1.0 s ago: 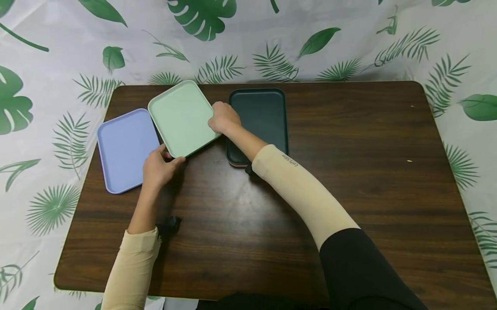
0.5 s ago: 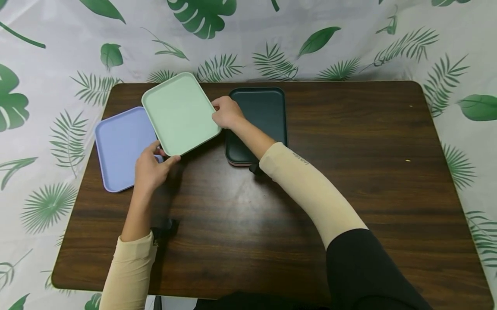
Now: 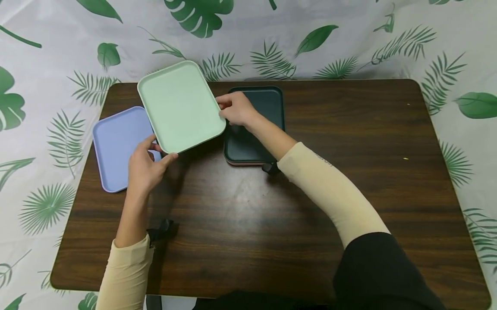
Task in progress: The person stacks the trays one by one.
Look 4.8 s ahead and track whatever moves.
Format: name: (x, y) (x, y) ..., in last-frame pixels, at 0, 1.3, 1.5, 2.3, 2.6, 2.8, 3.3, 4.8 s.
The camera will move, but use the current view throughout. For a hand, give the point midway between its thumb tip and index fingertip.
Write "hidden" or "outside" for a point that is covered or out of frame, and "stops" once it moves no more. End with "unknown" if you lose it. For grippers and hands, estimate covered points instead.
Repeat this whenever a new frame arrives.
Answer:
light green tray: (181, 107) (225, 111) (234, 112) (251, 118) (253, 121) stops
left hand: (173, 144) (204, 147) (212, 147) (227, 149) (229, 150) stops
right hand: (219, 107) (263, 122) (271, 125) (285, 131) (286, 133) stops

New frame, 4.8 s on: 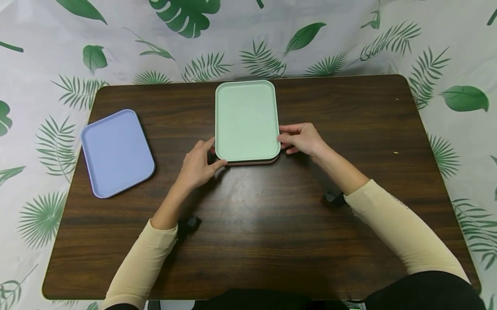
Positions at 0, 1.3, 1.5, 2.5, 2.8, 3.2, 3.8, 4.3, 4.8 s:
left hand: (223, 150) (185, 156) (170, 158) (83, 192) (89, 194) (94, 192) (95, 188) (98, 188) (102, 194)
right hand: (279, 133) (280, 129) (276, 124) (185, 179) (179, 175) (167, 167) (159, 162) (153, 163) (158, 164)

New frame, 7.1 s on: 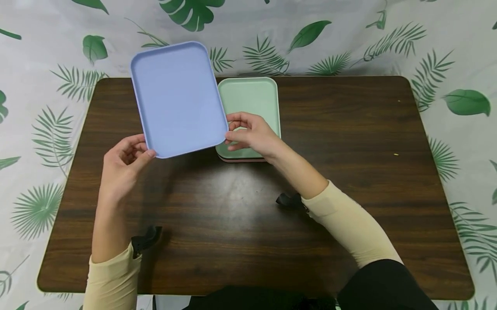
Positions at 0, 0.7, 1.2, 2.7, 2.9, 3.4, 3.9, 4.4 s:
lavender blue tray: (179, 100) (224, 106) (240, 108) (249, 113) stops
left hand: (155, 146) (195, 144) (209, 141) (220, 142) stops
right hand: (227, 128) (266, 137) (276, 139) (282, 141) stops

